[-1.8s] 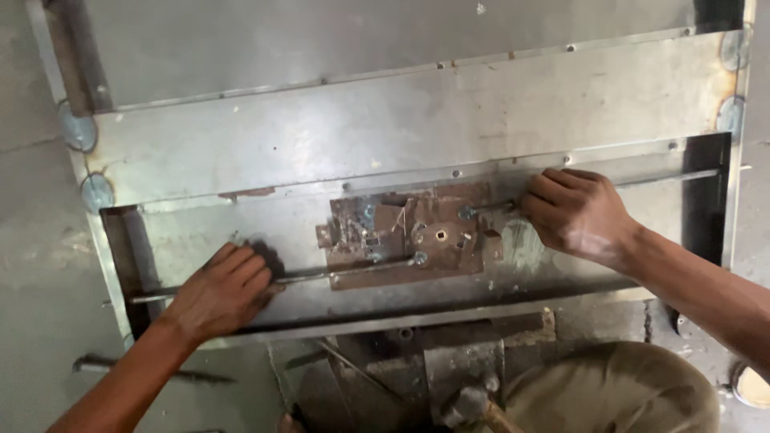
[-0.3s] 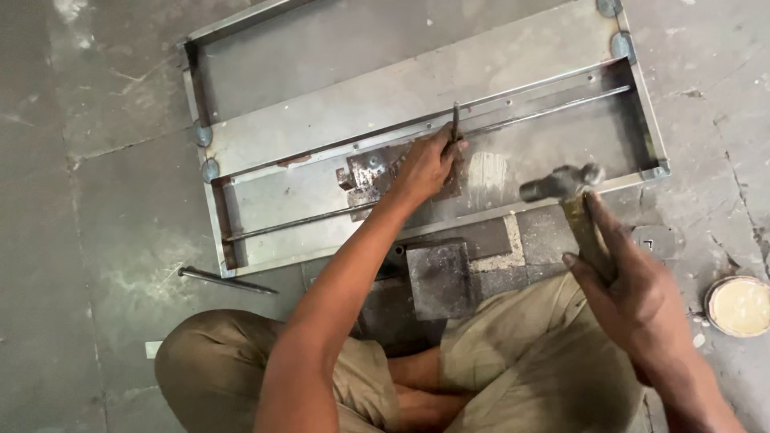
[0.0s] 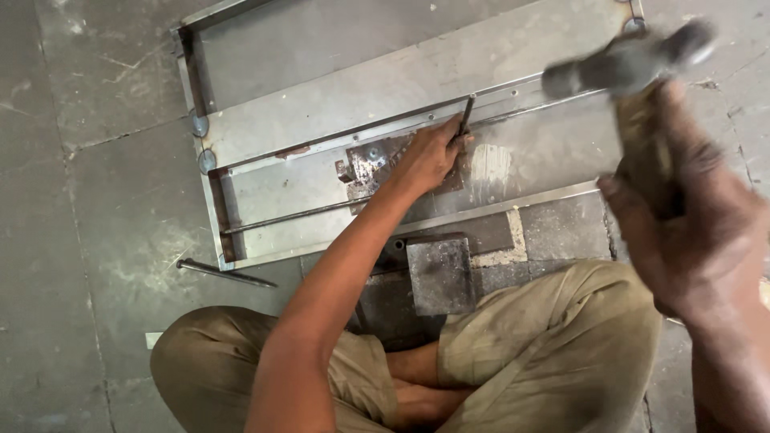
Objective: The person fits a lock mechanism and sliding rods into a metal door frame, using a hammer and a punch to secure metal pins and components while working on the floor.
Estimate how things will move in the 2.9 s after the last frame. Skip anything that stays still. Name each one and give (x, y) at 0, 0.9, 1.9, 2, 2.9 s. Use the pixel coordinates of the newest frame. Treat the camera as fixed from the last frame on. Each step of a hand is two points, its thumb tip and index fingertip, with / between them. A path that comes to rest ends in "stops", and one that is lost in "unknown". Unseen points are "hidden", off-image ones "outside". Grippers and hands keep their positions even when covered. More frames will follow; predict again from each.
ball-peen hammer with wooden handle: (640, 126) (509, 254) (508, 264) (494, 296) (475, 319)
short steel punch: (464, 119) (376, 233) (357, 295) stops
left hand: (469, 139)/(466, 118) (379, 232)/(376, 228) (334, 226)/(321, 224) (321, 214)/(308, 204) (324, 233)/(312, 227)
right hand: (611, 190)/(661, 110) (515, 288)/(514, 231) (532, 305)/(519, 259) (523, 340)/(511, 293) (491, 145)/(495, 142)

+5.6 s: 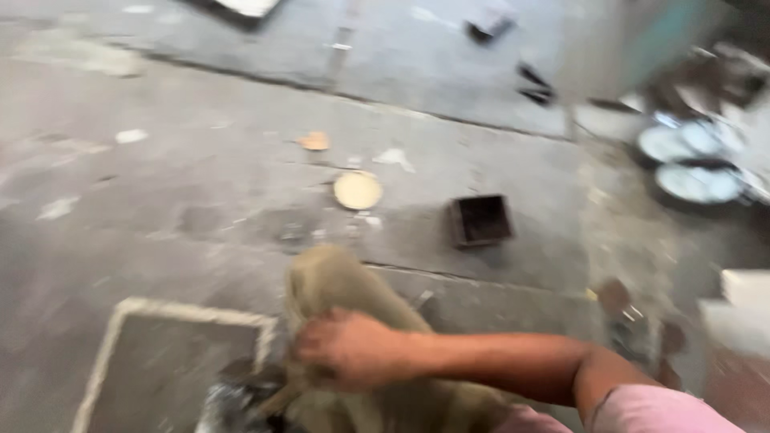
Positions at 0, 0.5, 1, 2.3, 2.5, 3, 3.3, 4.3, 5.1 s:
ball-peen hammer with wooden handle: (269, 405) (269, 405) (269, 405) (269, 405) (269, 405) (269, 405) (269, 405) (194, 297) (58, 408)
heavy steel block: (226, 410) (226, 410) (226, 410) (163, 400) (163, 389) (165, 330) (161, 336) (146, 388) (146, 388)
rusty bent metal plate: hidden (665, 364) hidden outside (160, 432) outside outside (140, 378) (176, 346)
right hand: (325, 377)/(308, 354) (663, 309)/(682, 306) (565, 283)/(571, 279) (195, 406)/(143, 362) (209, 395)/(151, 362) (174, 335)/(164, 294) (186, 350)/(173, 298) (241, 311)/(217, 282) (126, 376)/(55, 403)

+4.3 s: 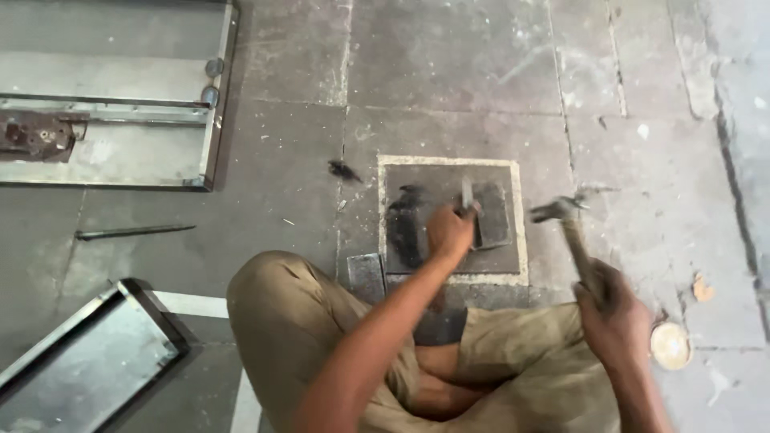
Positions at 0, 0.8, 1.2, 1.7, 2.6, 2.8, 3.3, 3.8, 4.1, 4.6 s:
ball-peen hammer with wooden handle: (575, 243) (522, 185) (519, 229) (531, 237) (523, 224) (524, 234) (576, 233) (530, 230) (530, 240) (565, 251)
rusty bent metal plate: (467, 202) (482, 218) (479, 208) (478, 209) (478, 218) (480, 215) (478, 218) (478, 218) (477, 214) (372, 211)
left hand: (481, 203)/(466, 212) (504, 265)/(467, 209) (499, 260)/(471, 195) (494, 260)/(466, 190) (482, 263)/(466, 202) (496, 255)/(478, 209) (458, 223)/(448, 216) (463, 233)/(453, 228) (466, 229)/(456, 227) (372, 224)/(364, 221)
right hand: (574, 286)/(594, 261) (537, 220)/(527, 184) (540, 246)/(521, 212) (544, 283)/(536, 246) (531, 258)/(525, 220) (533, 270)/(528, 235) (557, 271)/(574, 239) (530, 267)/(531, 236) (533, 284)/(529, 249) (556, 283)/(573, 252)

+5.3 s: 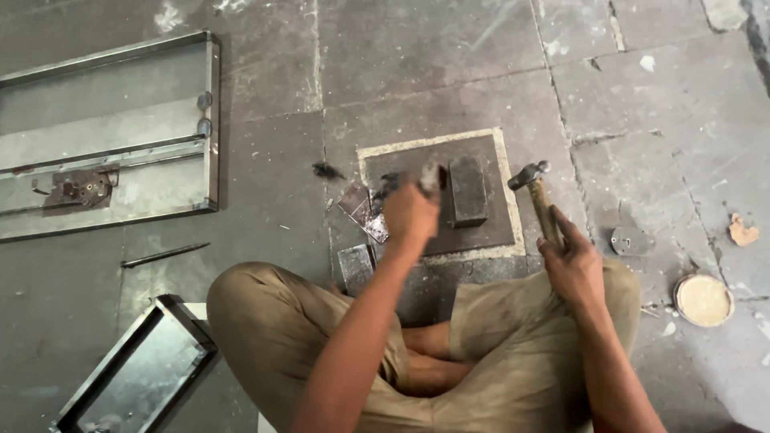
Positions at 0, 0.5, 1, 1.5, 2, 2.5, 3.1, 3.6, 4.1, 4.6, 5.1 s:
ball-peen hammer with wooden handle: (540, 206) (502, 154) (477, 186) (489, 193) (510, 215) (508, 213) (496, 169) (500, 221) (504, 229) (533, 192) (496, 189)
rusty bent metal plate: (430, 178) (454, 191) (458, 200) (456, 189) (457, 181) (458, 193) (461, 192) (460, 179) (461, 175) (461, 193) (466, 197)
left hand: (440, 193)/(422, 189) (478, 219)/(453, 211) (491, 234)/(457, 209) (490, 241)/(461, 191) (497, 238)/(470, 172) (491, 251)/(467, 191) (489, 248)/(462, 191) (477, 223)/(474, 191) (475, 189)/(464, 191) (458, 204)/(447, 195) (466, 207)/(453, 202)
right hand: (543, 244)/(559, 210) (525, 206)/(523, 162) (508, 211)/(484, 179) (520, 234)/(501, 196) (534, 253)/(517, 217) (525, 245)/(517, 215) (515, 200)/(509, 167) (526, 256)/(516, 223) (527, 270)/(521, 230) (537, 240)/(544, 200) (515, 231)/(508, 202)

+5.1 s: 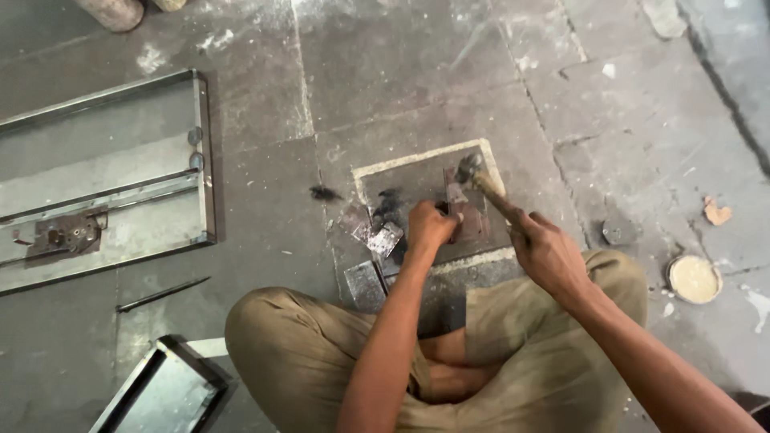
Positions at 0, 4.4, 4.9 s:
ball-peen hammer with wooden handle: (492, 195) (552, 163) (552, 163)
left hand: (462, 216)/(448, 212) outside unknown
right hand: (514, 232)/(504, 206) outside outside

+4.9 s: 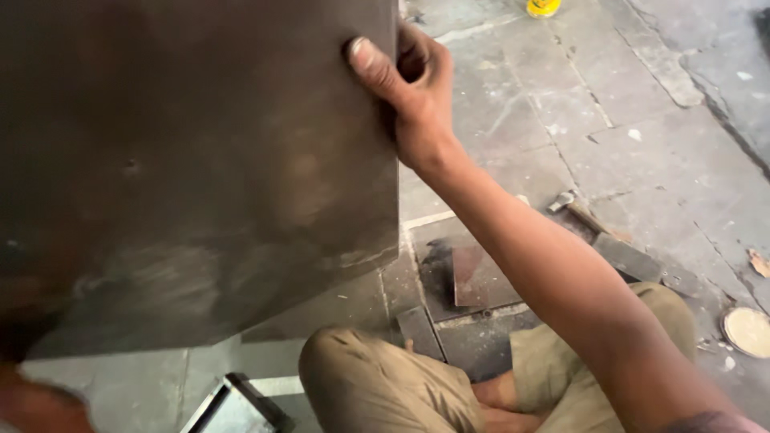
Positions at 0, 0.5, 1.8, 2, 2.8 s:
heavy steel block: (628, 259) (628, 259) (721, 302) outside hidden
sheet-metal door panel without lock: (192, 168) (386, 71) (470, 149) (471, 148) (482, 181)
right hand: (363, 60)/(353, 41) (650, 59)/(611, 54) (690, 310)/(725, 272) (633, 257)/(654, 214) unknown

